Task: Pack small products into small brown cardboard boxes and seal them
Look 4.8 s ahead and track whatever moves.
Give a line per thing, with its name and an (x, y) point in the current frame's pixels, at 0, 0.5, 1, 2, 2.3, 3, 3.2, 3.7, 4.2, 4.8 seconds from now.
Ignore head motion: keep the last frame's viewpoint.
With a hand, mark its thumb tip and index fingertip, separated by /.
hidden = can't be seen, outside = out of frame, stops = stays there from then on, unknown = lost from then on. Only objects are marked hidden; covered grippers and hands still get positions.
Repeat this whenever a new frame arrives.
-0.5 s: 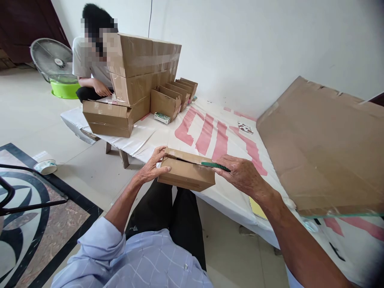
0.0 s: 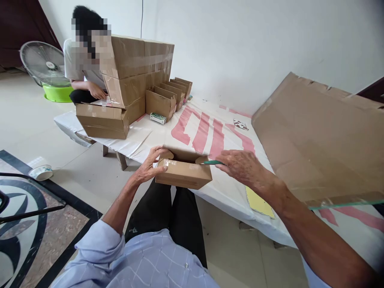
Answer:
green utility knife: (212, 162) (221, 172) (222, 174) (224, 181) stops
left hand: (167, 167)/(169, 152) (170, 169)/(170, 148) (171, 171)/(170, 145) (166, 172)/(169, 146) (167, 172)/(170, 147) (169, 174)/(171, 148) (168, 176)/(171, 149) (168, 172)/(178, 152) (159, 163)/(174, 159) (160, 167)/(170, 153)
right hand: (211, 162)/(217, 164) (221, 172)/(220, 171) (215, 162)/(211, 161) (201, 187)/(195, 184) (195, 187)/(189, 176) (210, 172)/(205, 166) (211, 171)/(209, 166) (206, 181)/(209, 170) (205, 180)/(203, 173) (204, 184)/(200, 180)

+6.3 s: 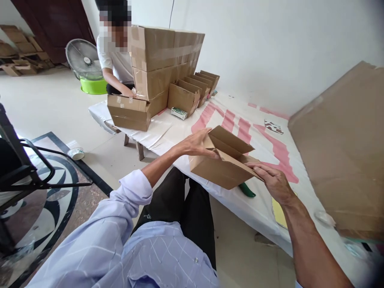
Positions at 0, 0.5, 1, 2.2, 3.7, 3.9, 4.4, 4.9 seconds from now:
small brown cardboard box: (222, 159) (226, 165) (217, 177) (212, 150) (245, 150) stops
red snack packet: (217, 168) (217, 168) (217, 168) (287, 148) (191, 169) (186, 173) (188, 173) (178, 175)
left hand: (216, 158)/(214, 129) (202, 166)/(210, 134) (184, 181)/(190, 146) (188, 154)/(190, 126) (182, 166)/(180, 159) (177, 167)/(178, 164) (173, 174)/(174, 171) (172, 177)/(170, 178)
right hand: (252, 165)/(245, 167) (241, 177)/(236, 178) (232, 179)/(230, 178) (296, 166)/(292, 161) (203, 176)/(202, 169) (198, 178)/(197, 171) (191, 176)/(189, 171) (182, 179)/(183, 173)

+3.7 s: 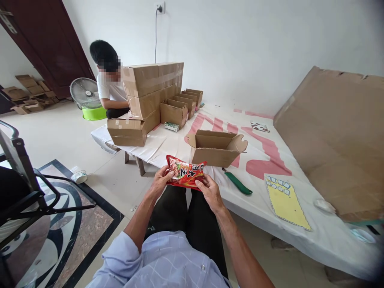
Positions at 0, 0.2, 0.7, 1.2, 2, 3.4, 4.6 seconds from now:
red snack packet: (185, 174) (181, 178) (183, 178) (175, 182) (181, 126) (177, 128) (193, 169)
left hand: (176, 171)/(175, 167) (172, 173)/(174, 171) (170, 180)/(171, 178) (169, 184)/(169, 186) (176, 142)/(173, 134) (176, 136)/(170, 132) (186, 177)/(186, 169)
right hand: (196, 179)/(197, 173) (193, 182)/(193, 176) (186, 180)/(185, 177) (179, 185)/(180, 180) (184, 138)/(190, 126) (180, 135)/(181, 130) (189, 178)/(187, 171)

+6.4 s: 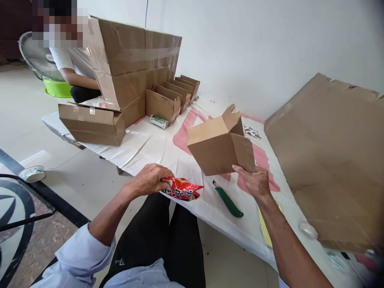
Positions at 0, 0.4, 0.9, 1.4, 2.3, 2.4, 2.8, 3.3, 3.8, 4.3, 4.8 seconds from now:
small brown cardboard box: (220, 144) (210, 142) (167, 127) (161, 126) (162, 126) (157, 124) (148, 117) (148, 116) (152, 112) (158, 106) (160, 106)
red snack packet: (181, 189) (183, 186) (178, 185) (165, 164) (200, 172) (201, 173) (203, 173) (202, 172) (201, 173) (200, 174) (198, 170)
left hand: (171, 183)/(171, 184) (172, 182)/(172, 182) (167, 183)/(169, 181) (159, 168)/(159, 164) (179, 158)/(179, 146) (174, 155)/(174, 143) (158, 147)/(160, 138) (155, 138)/(142, 123) (158, 133)/(146, 120) (166, 126)/(154, 114) unknown
right hand: (233, 164)/(236, 167) (225, 161)/(226, 161) (179, 135)/(176, 138) (191, 168)/(178, 159) (201, 179)/(199, 173) (202, 179)/(199, 173) (204, 180)/(200, 174) (203, 180)/(200, 176) (201, 181)/(198, 177) (201, 183)/(197, 178) unknown

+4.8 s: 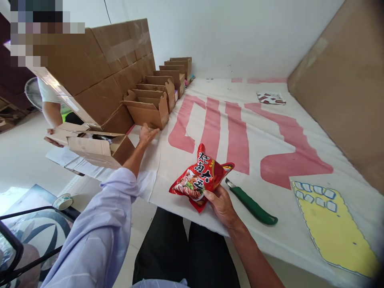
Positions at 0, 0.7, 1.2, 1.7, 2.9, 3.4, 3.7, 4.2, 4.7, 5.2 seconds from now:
green utility knife: (251, 204) (251, 204) hidden hidden (242, 195) (245, 197) (246, 199) (246, 203) (245, 205) (244, 208)
red snack packet: (199, 173) (192, 165) (153, 131) (149, 128) stops
small brown cardboard box: (101, 150) (101, 150) (101, 150) (101, 150) (127, 166) (193, 193) (194, 199) (192, 194) stops

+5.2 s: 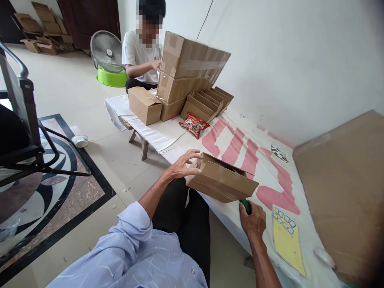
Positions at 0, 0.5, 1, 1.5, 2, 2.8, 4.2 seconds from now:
green utility knife: (246, 206) (250, 205) (252, 203) (252, 206) (262, 213) (262, 213) hidden
small brown cardboard box: (221, 179) (216, 180) (197, 172) (217, 183) (218, 183) (215, 187) (215, 187)
left hand: (202, 174)/(204, 160) (201, 180)/(206, 149) (180, 169)/(189, 151) (204, 185)/(207, 151) (203, 185)/(202, 160) (192, 193)/(204, 166) (195, 190)/(208, 163)
right hand: (241, 203)/(244, 200) (242, 204)/(243, 200) (242, 204)/(243, 200) (242, 204)/(244, 200) (259, 198)/(256, 193) (250, 201)/(248, 196) (240, 190)/(234, 192)

